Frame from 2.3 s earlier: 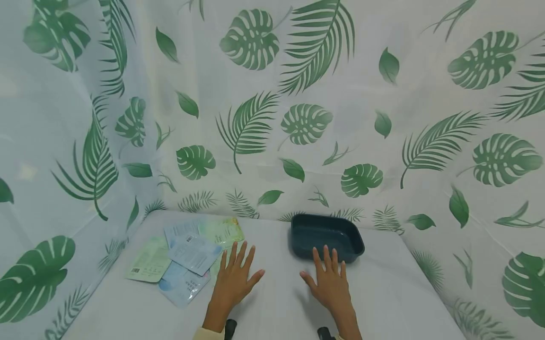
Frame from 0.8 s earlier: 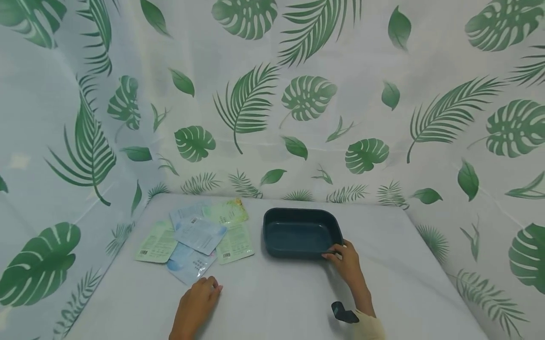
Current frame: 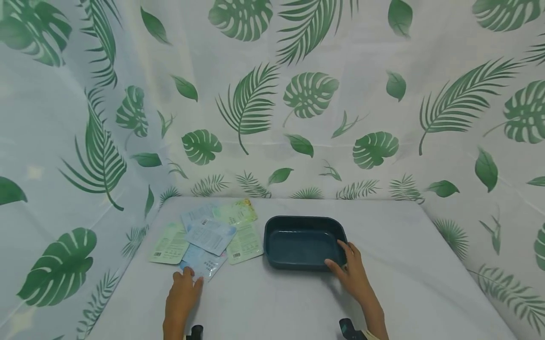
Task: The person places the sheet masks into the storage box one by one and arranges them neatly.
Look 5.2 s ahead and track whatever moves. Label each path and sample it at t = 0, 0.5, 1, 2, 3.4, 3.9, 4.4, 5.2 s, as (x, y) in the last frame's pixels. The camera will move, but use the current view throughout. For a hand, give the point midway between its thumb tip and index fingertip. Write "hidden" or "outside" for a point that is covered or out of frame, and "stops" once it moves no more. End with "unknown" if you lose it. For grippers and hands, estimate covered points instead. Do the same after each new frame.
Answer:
pale green sheet mask packet: (170, 244) (170, 244) (173, 244) (170, 246) (155, 245) (205, 233) (274, 241) (282, 243)
left hand: (207, 276) (180, 260) (174, 253) (164, 258) (152, 248) (201, 234) (269, 231) (280, 231)

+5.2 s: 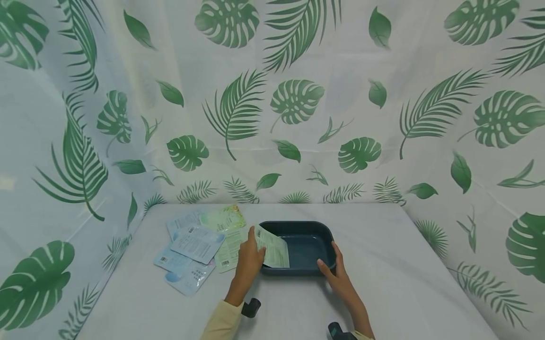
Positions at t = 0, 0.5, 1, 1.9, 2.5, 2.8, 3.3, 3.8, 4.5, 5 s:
pale green sheet mask packet: (271, 248) (279, 249) (286, 250) (295, 253) (300, 255) stops
left hand: (268, 236) (274, 236) (279, 240) (284, 244) (287, 247) (288, 246) (286, 255) (286, 254) (286, 254) (292, 245)

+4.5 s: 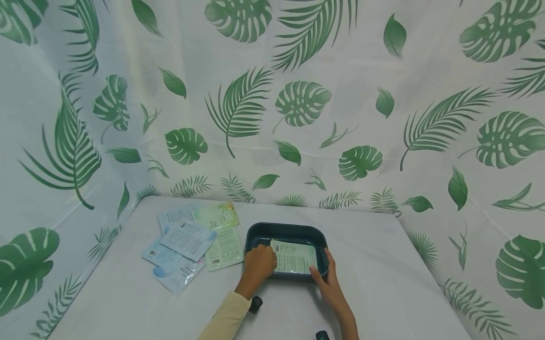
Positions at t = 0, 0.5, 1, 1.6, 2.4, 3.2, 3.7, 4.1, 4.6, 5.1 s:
light blue sheet mask packet: (188, 239) (188, 239) (188, 239) (188, 239) (189, 238) (192, 239) (190, 246) (188, 248) (185, 251) (189, 248)
left hand: (280, 257) (287, 249) (258, 243) (216, 264) (188, 240) (186, 237) (184, 241) (183, 242) (186, 247) (190, 245)

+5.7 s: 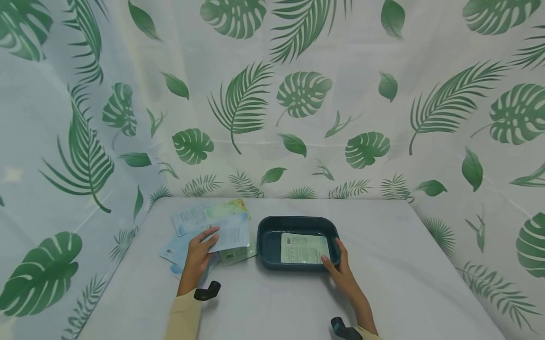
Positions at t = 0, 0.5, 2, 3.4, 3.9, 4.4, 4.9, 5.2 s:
light blue sheet mask packet: (227, 232) (256, 238) (291, 246) (304, 248) stops
left hand: (229, 230) (256, 230) (287, 238) (292, 243) stops

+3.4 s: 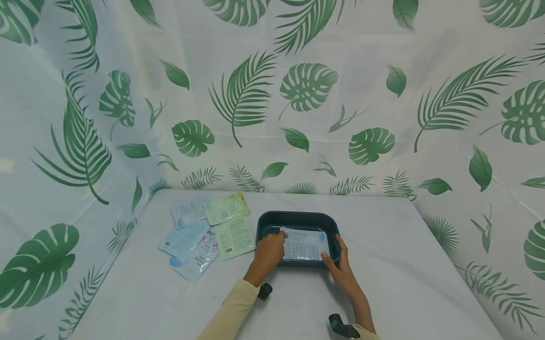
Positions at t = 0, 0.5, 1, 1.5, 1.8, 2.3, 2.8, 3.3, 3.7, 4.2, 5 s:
left hand: (293, 239) (293, 240) (294, 241) (292, 240) (292, 240) (293, 239) (294, 239) (292, 237) (295, 237) (267, 230) (266, 249)

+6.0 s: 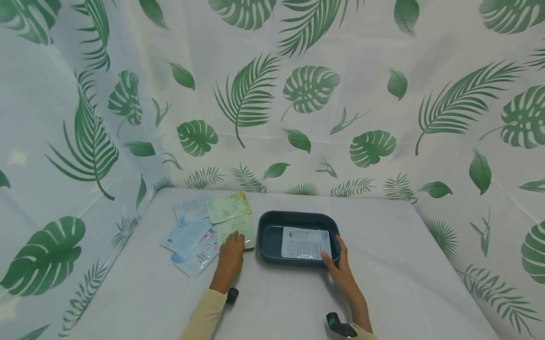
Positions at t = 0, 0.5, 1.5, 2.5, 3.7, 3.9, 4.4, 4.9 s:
green and yellow sheet mask packet: (235, 234) (235, 232) (220, 214) (262, 225) (286, 240) (288, 241) (296, 243) (296, 243)
left hand: (251, 244) (248, 244) (219, 216) (253, 217) (279, 227) (286, 233) (291, 239) (290, 243)

